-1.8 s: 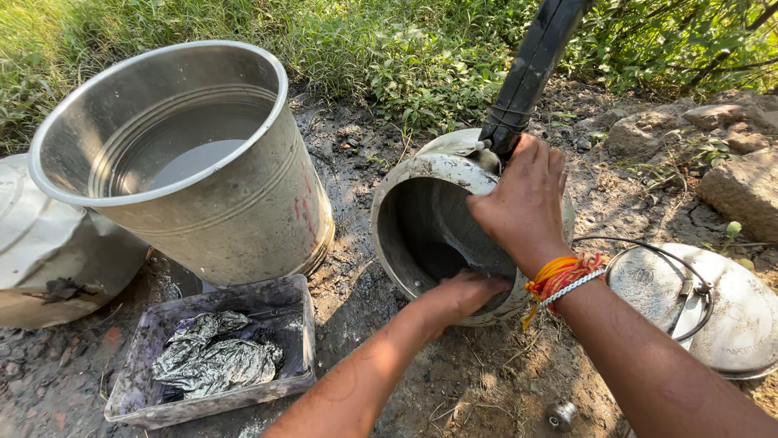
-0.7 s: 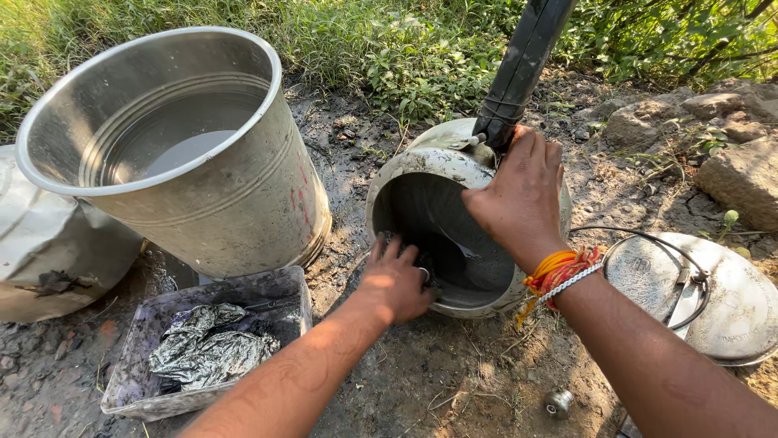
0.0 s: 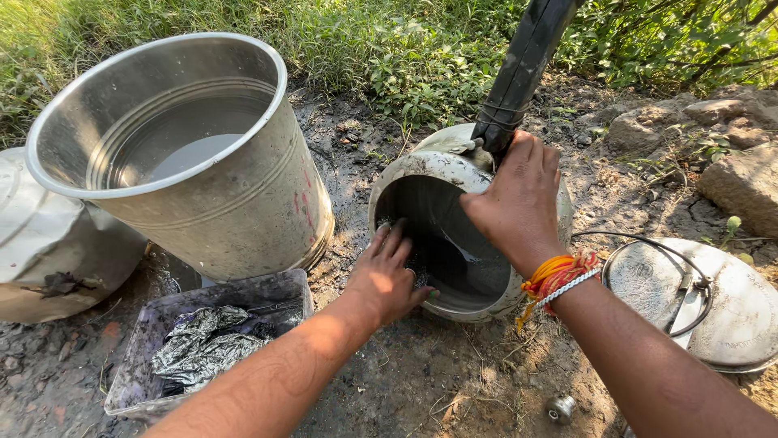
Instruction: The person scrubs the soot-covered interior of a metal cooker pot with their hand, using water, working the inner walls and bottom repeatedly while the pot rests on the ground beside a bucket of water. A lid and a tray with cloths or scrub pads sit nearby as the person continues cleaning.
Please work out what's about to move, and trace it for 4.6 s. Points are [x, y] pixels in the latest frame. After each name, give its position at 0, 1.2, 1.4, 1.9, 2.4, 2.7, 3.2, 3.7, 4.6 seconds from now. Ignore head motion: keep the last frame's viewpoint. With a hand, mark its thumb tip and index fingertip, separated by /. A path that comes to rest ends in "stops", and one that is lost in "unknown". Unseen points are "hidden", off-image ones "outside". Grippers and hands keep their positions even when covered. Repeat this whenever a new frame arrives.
steel wool scrubber: [406, 249] [459, 286] [412, 258] [483, 285] [411, 250] [485, 283] [428, 268] [454, 270] [508, 274]
left hand: [432, 302]/[401, 289] [471, 302]/[467, 305] [417, 284]/[411, 270] [490, 335]/[498, 298] [395, 293]/[405, 278] [478, 325]/[502, 289] [413, 305]/[432, 291] [540, 288]/[529, 257] [505, 314]/[513, 277]
right hand: [473, 194]/[515, 139] [476, 191]/[515, 135] [478, 194]/[513, 141] [482, 197]/[518, 155] [484, 194]/[518, 149] [487, 193]/[514, 152] [484, 193]/[519, 150] [488, 192]/[518, 150] [489, 194]/[515, 157]

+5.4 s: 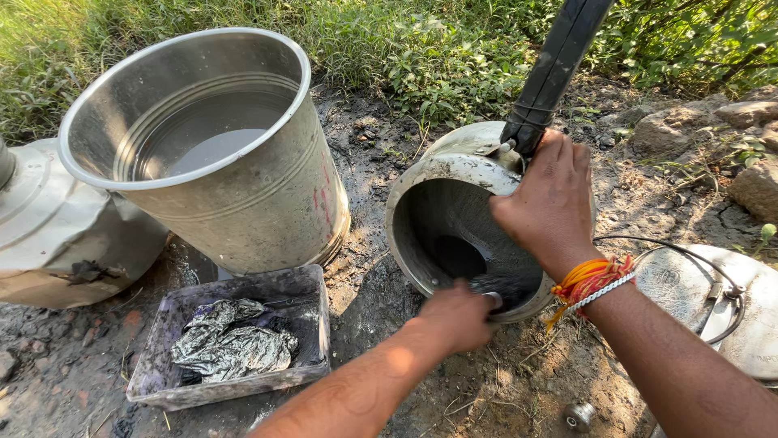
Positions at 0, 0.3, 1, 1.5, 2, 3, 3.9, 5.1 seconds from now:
metal pressure cooker pot with black handle: [483, 221] [486, 221] [487, 216] [521, 217] [516, 219] [546, 217] [507, 217] [534, 211]
steel wool scrubber: [496, 291] [517, 283] [487, 285] [551, 280] [496, 282] [498, 254] [486, 279] hidden
left hand: [489, 330]/[496, 303] [534, 324]/[525, 291] [449, 315]/[476, 305] [530, 329]/[554, 311] [476, 336]/[490, 304] [474, 274]/[481, 269] [474, 302]/[486, 292] [554, 303]/[569, 269]
right hand: [507, 194]/[541, 149] [510, 193]/[540, 152] [547, 215]/[549, 154] [570, 195]/[550, 133] [565, 209]/[535, 159] [581, 193]/[546, 138] [484, 218]/[468, 161] [554, 203]/[539, 142]

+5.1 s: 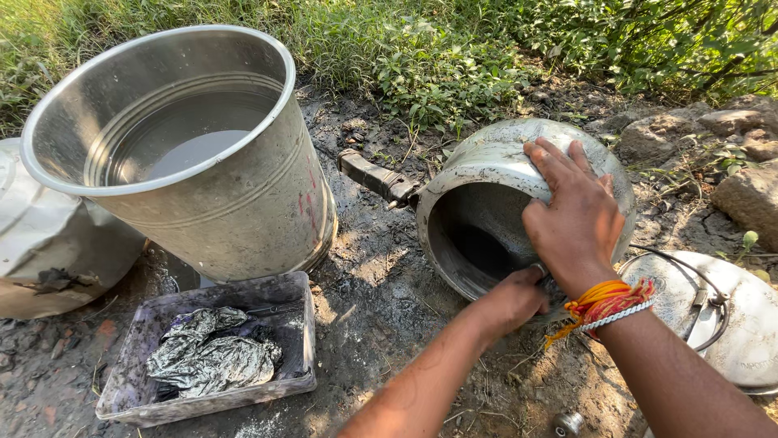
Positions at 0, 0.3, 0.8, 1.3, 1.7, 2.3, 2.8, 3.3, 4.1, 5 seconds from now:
metal pressure cooker pot with black handle: [523, 217] [523, 212] [512, 210] [499, 217] [499, 217] [500, 215] [501, 214] [497, 215] [540, 245] [540, 241]
steel wool scrubber: hidden hidden [516, 281] [489, 283] [483, 281] [442, 261] [514, 288] [514, 296] [474, 291] [544, 333]
left hand: [542, 309]/[557, 274] [558, 322]/[548, 279] [485, 311]/[540, 285] [474, 308]/[503, 292] [475, 321]/[496, 290] [437, 286]/[451, 273] [494, 328]/[509, 287] [505, 329]/[512, 288] [456, 329]/[483, 303] [535, 361]/[539, 316]
right hand: [544, 209]/[528, 146] [544, 207]/[530, 144] [563, 211]/[568, 145] [538, 206]/[492, 148] [536, 209]/[496, 149] [530, 214]/[494, 152] [529, 214]/[496, 151] [532, 218]/[496, 153] [589, 257]/[563, 174] [582, 263]/[552, 179]

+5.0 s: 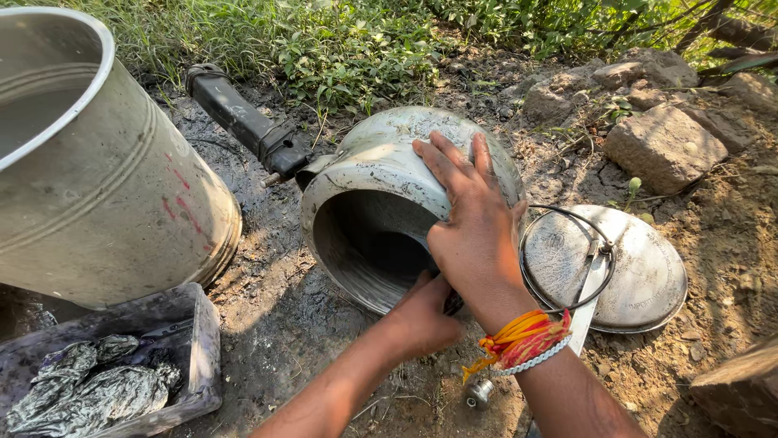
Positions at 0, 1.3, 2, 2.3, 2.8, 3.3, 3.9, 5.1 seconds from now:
metal pressure cooker pot with black handle: [413, 212] [415, 212] [406, 212] [407, 214] [402, 213] [394, 213] [400, 212] [409, 216]
steel wool scrubber: [452, 301] hidden hidden hidden hidden [454, 290] [389, 296] [449, 268]
left hand: [443, 329]/[448, 285] [334, 277]/[365, 246] [343, 289]/[369, 275] [388, 313]/[408, 283] [341, 279]/[368, 268] [476, 312]/[457, 261] [360, 314]/[401, 296] [458, 291]/[458, 278]
right hand: [455, 228]/[416, 148] [450, 218]/[424, 143] [443, 222]/[417, 146] [440, 226]/[411, 144] [433, 223]/[407, 146] [432, 217]/[396, 145] [456, 209]/[430, 133] [496, 209]/[494, 142]

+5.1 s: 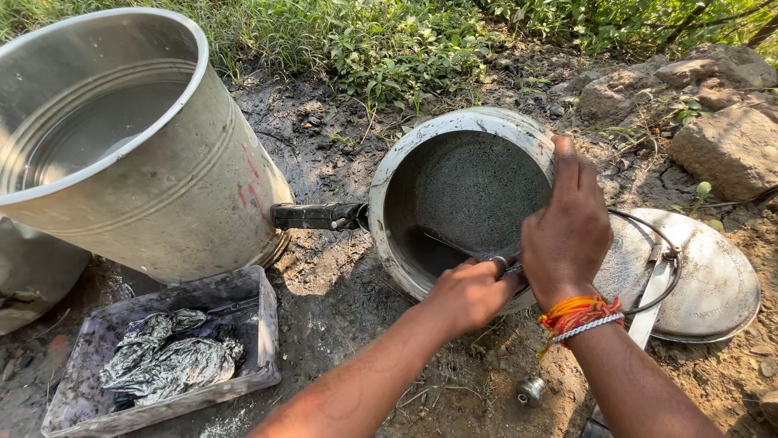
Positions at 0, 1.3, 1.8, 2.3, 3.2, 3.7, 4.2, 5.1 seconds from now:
left hand: [514, 287]/[511, 274] [462, 284]/[458, 257] [412, 246]/[417, 222] [451, 293]/[454, 256] [422, 258]/[421, 241] [418, 282]/[432, 233] [528, 244]/[529, 221] [453, 288]/[448, 250]
right hand: [560, 206]/[565, 136] [545, 223]/[571, 139] [549, 224]/[571, 140] [547, 220]/[571, 139] [558, 216]/[567, 136] stops

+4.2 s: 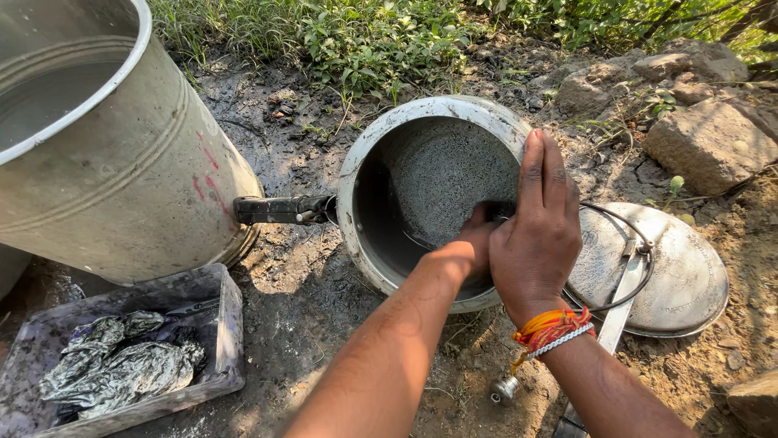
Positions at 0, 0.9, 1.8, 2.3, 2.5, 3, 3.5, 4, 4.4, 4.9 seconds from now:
metal pressure cooker pot with black handle: [441, 203] [446, 203] [442, 195] [433, 179] [392, 164] [396, 128] [401, 168] [407, 174] [454, 172] [441, 179]
steel wool scrubber: hidden hidden [477, 251] [424, 244] [413, 226] [424, 193] [439, 218] [448, 224] [455, 229] [401, 234]
left hand: [503, 239]/[504, 215] [427, 284]/[423, 245] [493, 290]/[484, 267] [393, 277]/[436, 259] [408, 275]/[435, 229] [420, 240]/[438, 208] [439, 259]/[451, 216] [386, 273]/[426, 243] [454, 282]/[482, 238] [422, 274]/[402, 231]
right hand: [526, 211]/[539, 130] [530, 209]/[539, 127] [523, 205]/[530, 119] [491, 211]/[535, 139] [450, 198]/[515, 146] [467, 168]/[501, 107] [466, 190]/[496, 142] [480, 199]/[499, 154] [508, 211]/[569, 171] [499, 221]/[550, 179]

